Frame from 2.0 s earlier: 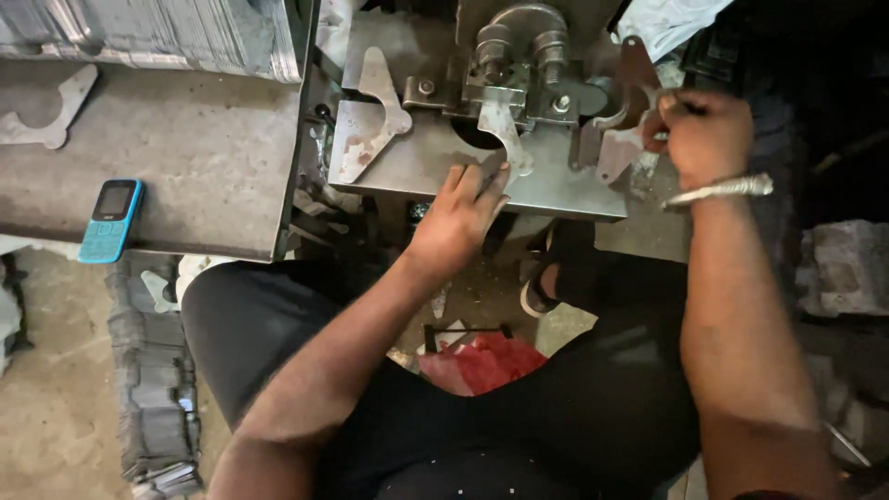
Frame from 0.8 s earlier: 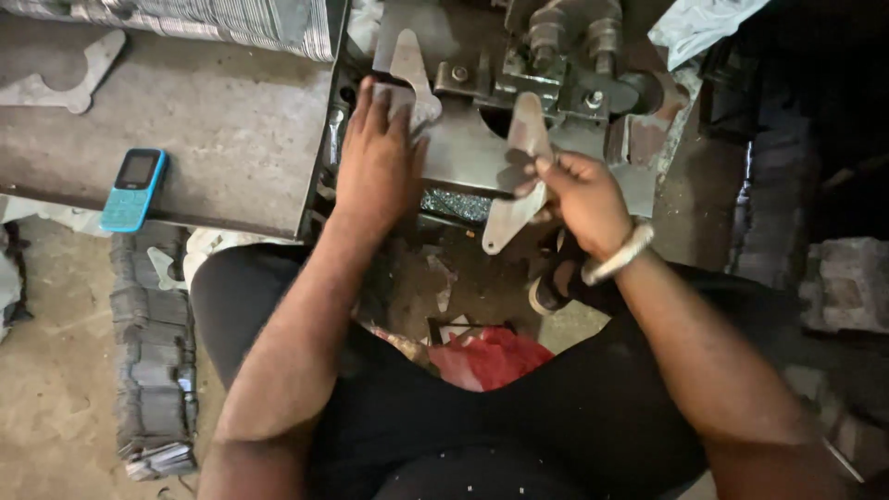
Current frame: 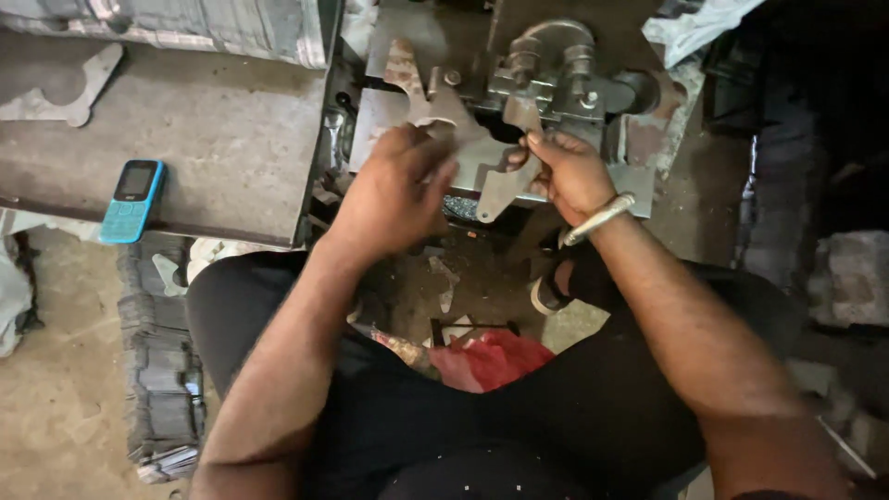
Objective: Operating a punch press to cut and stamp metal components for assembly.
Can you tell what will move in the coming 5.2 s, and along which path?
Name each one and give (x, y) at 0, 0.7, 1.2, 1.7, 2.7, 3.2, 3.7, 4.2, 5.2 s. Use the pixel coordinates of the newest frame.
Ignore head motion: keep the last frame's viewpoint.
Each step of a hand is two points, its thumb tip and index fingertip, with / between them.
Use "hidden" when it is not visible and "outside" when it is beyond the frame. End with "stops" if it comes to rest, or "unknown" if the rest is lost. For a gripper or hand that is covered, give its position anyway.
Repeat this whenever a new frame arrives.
curved flat metal plate: (525, 156) (672, 115) (653, 101) (653, 101) (653, 101) (653, 101) hidden hidden hidden
curved flat metal plate: (458, 128) (541, 145) (539, 144) (536, 149) (514, 163) (512, 179) (674, 115) (650, 104) (650, 104)
rust-spotted curved metal plate: (410, 89) (410, 89) (410, 89) (410, 89) (410, 101) (512, 146) (538, 143) (530, 140) (523, 159)
left hand: (444, 167)/(442, 134) (527, 205)/(529, 166) (524, 206)/(526, 164) (526, 217)/(537, 177) (401, 147)/(396, 121) (478, 203)/(488, 176) (527, 199)/(531, 162) (520, 202)/(526, 162) (403, 152)/(392, 126)
right hand: (534, 136)/(524, 146) (697, 89)/(696, 86) (623, 145)/(698, 95) (568, 190)/(584, 133) (530, 131)/(521, 145) (542, 142)/(535, 142) (692, 99)/(689, 102) (640, 108)/(648, 89) (535, 130)/(524, 142)

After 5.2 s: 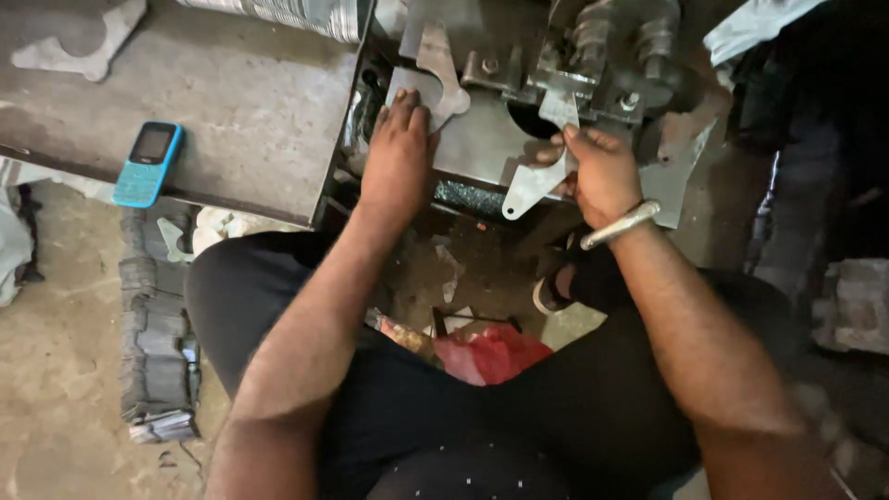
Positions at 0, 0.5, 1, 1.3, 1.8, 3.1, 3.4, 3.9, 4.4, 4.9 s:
rust-spotted curved metal plate: (556, 156) (564, 150) (662, 163) (747, 125) (691, 111) (700, 107) (700, 107) (700, 107) hidden hidden
curved flat metal plate: (446, 89) (494, 105) (591, 145) (586, 141) (583, 140) (554, 150) (553, 153) (621, 162) (725, 115) (720, 104)
curved flat metal plate: hidden (463, 85) (463, 85) (463, 85) (463, 85) (463, 85) (450, 98) (546, 136) (586, 135) (578, 139)
left hand: (432, 138)/(423, 110) (474, 142)/(476, 113) (563, 204)/(570, 167) (551, 216)/(566, 175) (545, 202)/(561, 165) (445, 168)/(432, 116) (440, 151)/(431, 121) (498, 172)/(510, 140) (562, 191)/(567, 157) (556, 196)/(566, 161)
right hand: (570, 126)/(557, 139) (579, 127)/(563, 135) (697, 152)/(692, 146) (779, 125)/(772, 123) (728, 95)/(734, 86) (571, 126)/(558, 139) (570, 128)/(557, 139) (617, 158)/(609, 158) (749, 95)/(747, 99) (674, 130)/(675, 112)

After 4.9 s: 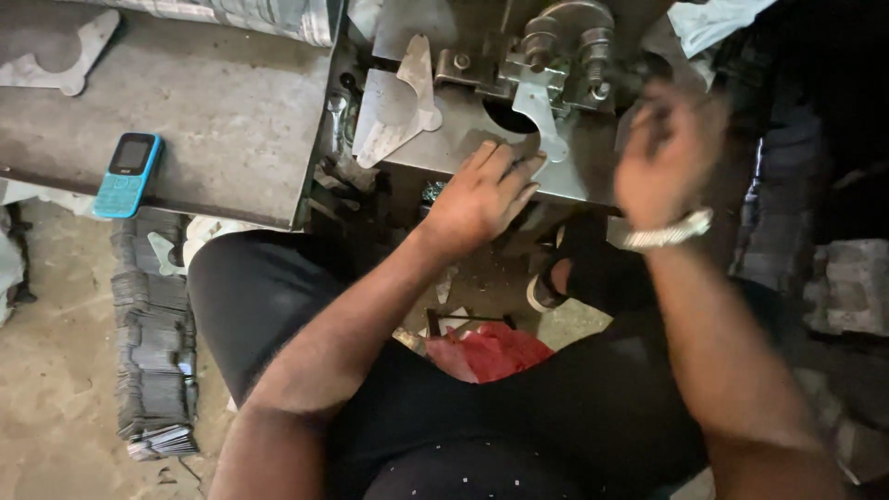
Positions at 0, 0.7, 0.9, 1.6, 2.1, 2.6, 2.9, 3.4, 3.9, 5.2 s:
curved flat metal plate: (545, 131) (542, 154) (539, 151) (585, 156) (739, 109) (676, 103) (682, 93) (682, 93) (682, 93) hidden
curved flat metal plate: (421, 108) (427, 102) (435, 114) (533, 137) (546, 131) (550, 131) (550, 129) (527, 163) (528, 144) (591, 93)
left hand: (534, 190)/(542, 154) (436, 174)/(416, 114) (439, 193)/(434, 135) (509, 195)/(521, 154) (509, 193)/(533, 160) (533, 191)/(540, 149) (536, 188)/(543, 151) (494, 165)/(491, 123) (425, 118)/(429, 111) (535, 212)/(525, 213)
right hand: (651, 117)/(650, 99) (553, 133)/(540, 142) (550, 124)/(538, 134) (600, 146)/(592, 147) (766, 89)/(755, 90) (704, 70)/(711, 67) (616, 144)/(608, 112) (544, 185)/(545, 182) (539, 123)/(530, 136) (615, 72)/(622, 74)

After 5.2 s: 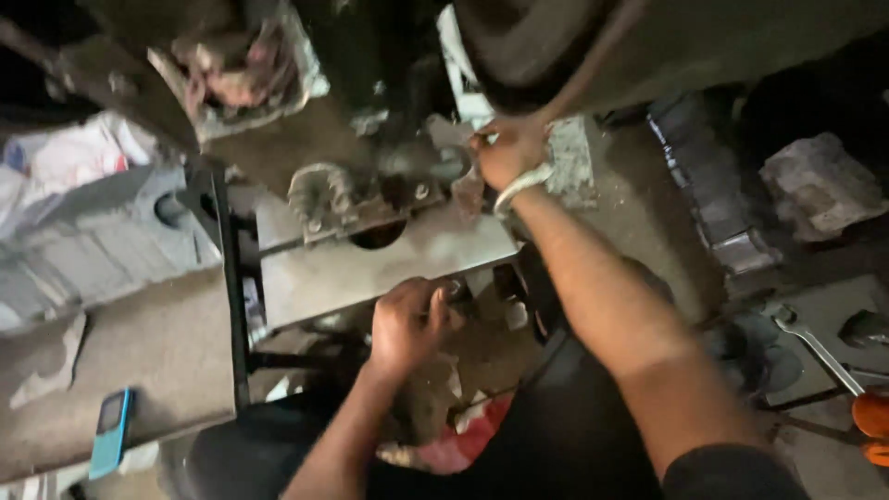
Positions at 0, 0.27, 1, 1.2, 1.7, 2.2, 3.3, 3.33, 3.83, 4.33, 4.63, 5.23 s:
stack of curved metal plates: (465, 181) (462, 166) (439, 186) (437, 183) (433, 193) (440, 194) (455, 174) (454, 174) (461, 172) (490, 153) (514, 182) (519, 164)
left hand: (443, 285)/(438, 289) (456, 213)/(451, 197) (465, 207)/(466, 162) (462, 212)/(461, 172) (431, 186)/(431, 172) (429, 178)/(436, 166) (425, 154)/(465, 163) (423, 159)/(461, 166) unknown
right hand: (474, 138)/(483, 135) (512, 130)/(513, 123) (457, 154)/(453, 163) (455, 157)/(456, 152) (433, 180)/(448, 155) (438, 193)/(447, 160) (432, 192)/(465, 192) (432, 191)/(465, 193) (444, 194)/(468, 199) (476, 163)/(510, 156) (507, 188)/(518, 176) (503, 172)/(531, 166)

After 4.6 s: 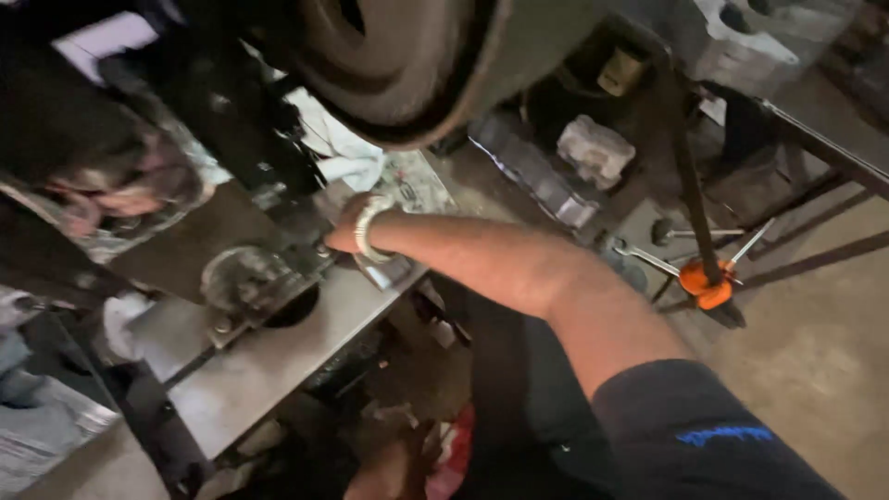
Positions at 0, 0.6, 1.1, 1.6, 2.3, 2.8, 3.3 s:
stack of curved metal plates: (353, 236) (346, 220) (424, 227) (878, 117) outside outside (882, 65)
left hand: (435, 499)/(424, 456) (383, 444)/(365, 420) (391, 417)/(380, 390) (417, 434)/(419, 427) (406, 419)/(414, 408) (397, 418)/(405, 398) (408, 415)/(419, 394)
right hand: (347, 246)/(354, 229) (337, 233)/(361, 215) (446, 221)/(442, 220) outside outside (872, 115)/(877, 138) (844, 135)/outside

